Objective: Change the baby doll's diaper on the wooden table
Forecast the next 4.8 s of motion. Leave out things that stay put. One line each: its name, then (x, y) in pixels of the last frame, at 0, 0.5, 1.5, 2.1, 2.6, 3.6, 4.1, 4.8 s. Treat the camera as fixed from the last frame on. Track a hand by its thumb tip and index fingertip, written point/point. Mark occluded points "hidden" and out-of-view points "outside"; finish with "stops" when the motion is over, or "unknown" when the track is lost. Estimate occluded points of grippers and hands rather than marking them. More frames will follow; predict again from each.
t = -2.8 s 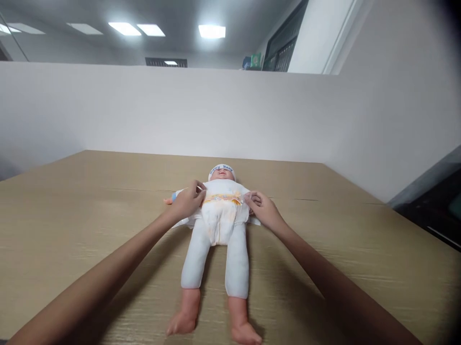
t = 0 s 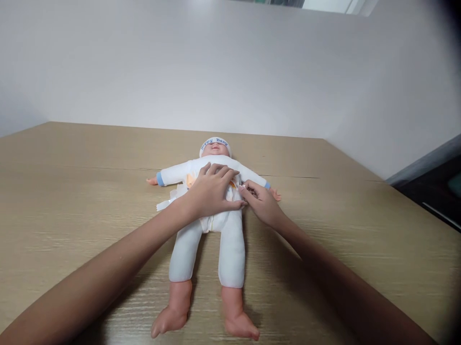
left hand: (244, 202)/(240, 178) (245, 204)/(240, 183) (208, 171)/(210, 160) (174, 200)/(162, 204) (192, 173)/(182, 187) (195, 223)/(201, 223) (212, 221)/(193, 222) (207, 219)/(195, 220)
right hand: (240, 185)/(247, 196) (252, 178)/(259, 189) (239, 200)/(236, 176) (192, 186)/(187, 186) (186, 188)/(186, 161) (218, 223)/(213, 220) (219, 220)/(224, 226) (216, 224)/(221, 218)

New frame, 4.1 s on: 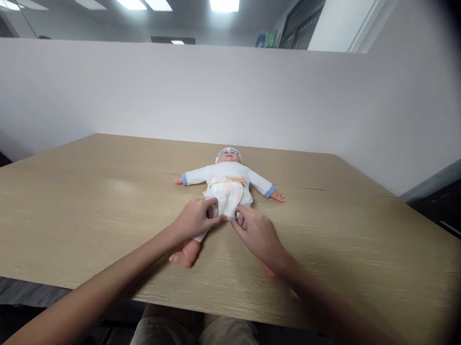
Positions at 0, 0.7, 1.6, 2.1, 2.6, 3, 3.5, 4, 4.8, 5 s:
baby doll in white outfit: (228, 192) (227, 192) (227, 193) (226, 191) (229, 193) (228, 198) outside outside outside outside
white diaper with orange print: (228, 196) (227, 197) (228, 199) (228, 198) (228, 198) (228, 198) (228, 198) (228, 198) outside outside
left hand: (227, 217)/(211, 216) (223, 214)/(212, 215) (222, 208)/(222, 205) (206, 206)/(206, 200) (204, 179)/(201, 171) (208, 184)/(201, 181) outside/(190, 309) outside outside outside
right hand: (232, 217)/(236, 222) (229, 220)/(234, 215) (234, 211)/(236, 215) (247, 212)/(244, 212) (253, 182)/(255, 174) (251, 185)/(253, 186) (284, 280)/(274, 261) outside outside outside

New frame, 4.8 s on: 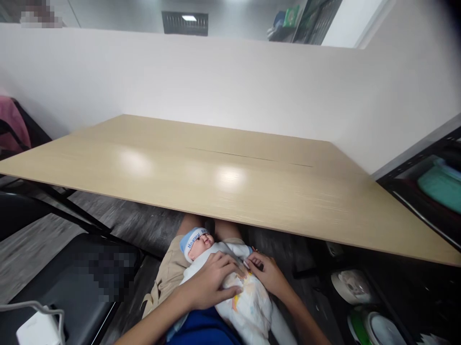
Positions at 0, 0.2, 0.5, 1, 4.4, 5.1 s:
baby doll in white outfit: (232, 287) (231, 285) (226, 282) (224, 281) (210, 267) (246, 228)
white diaper with orange print: (249, 302) (247, 301) (239, 303) (239, 302) hidden hidden
left hand: (243, 294)/(245, 277) (242, 288)/(240, 281) (232, 286)/(236, 276) (237, 286)/(236, 276) (186, 273)/(180, 248) (211, 202)/(207, 193)
right hand: (245, 258)/(247, 268) (249, 255)/(246, 254) (236, 272)/(227, 263) (236, 269)/(228, 264) (253, 259)/(246, 248) (282, 216)/(282, 207)

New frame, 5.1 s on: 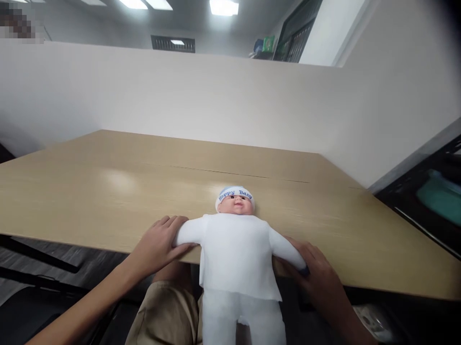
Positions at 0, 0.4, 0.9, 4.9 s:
baby doll in white outfit: (239, 283) (227, 205) (226, 167) (225, 168)
left hand: (194, 243)/(189, 227) (199, 198)/(192, 192) (205, 167)/(198, 159) (198, 288)/(201, 279)
right hand: (284, 256)/(282, 241) (259, 208)/(260, 200) (247, 171)/(251, 166) (212, 256)/(212, 227)

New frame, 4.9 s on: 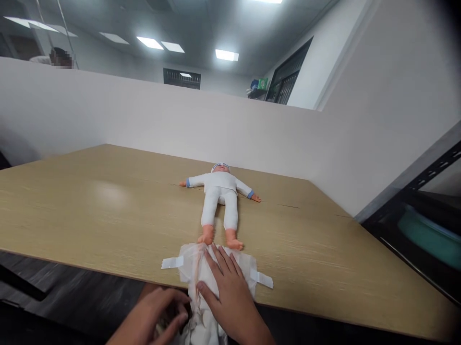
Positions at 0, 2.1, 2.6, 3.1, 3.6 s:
baby doll in white outfit: (220, 190) (211, 183) (217, 190) stops
white diaper with orange print: (210, 283) (211, 216) stops
left hand: (185, 316)/(189, 307) (232, 171)/(236, 166) (231, 199)/(234, 191) (190, 220)/(201, 209) (176, 222)/(202, 213)
right hand: (202, 281)/(204, 249) (216, 194)/(212, 192) (227, 201)/(230, 187) (244, 225)/(231, 217) (243, 227)/(228, 222)

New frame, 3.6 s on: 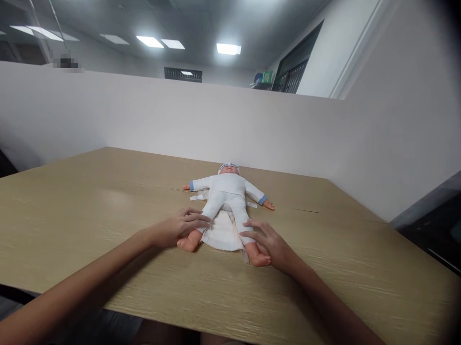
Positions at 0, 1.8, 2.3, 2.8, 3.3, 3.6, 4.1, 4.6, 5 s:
baby doll in white outfit: (228, 196) (228, 212) stops
white diaper with orange print: (223, 231) (228, 193) (228, 198) (230, 214) (230, 215) stops
left hand: (181, 236)/(211, 226) (222, 176)/(219, 180) (224, 179)/(222, 185) (218, 193)/(220, 200) (218, 184)/(216, 188) (249, 198)/(248, 199) (248, 206)/(249, 201) (253, 219)/(249, 206) (252, 220)/(249, 205)
right hand: (260, 242)/(242, 236) (241, 181)/(239, 184) (239, 186)/(236, 189) unknown

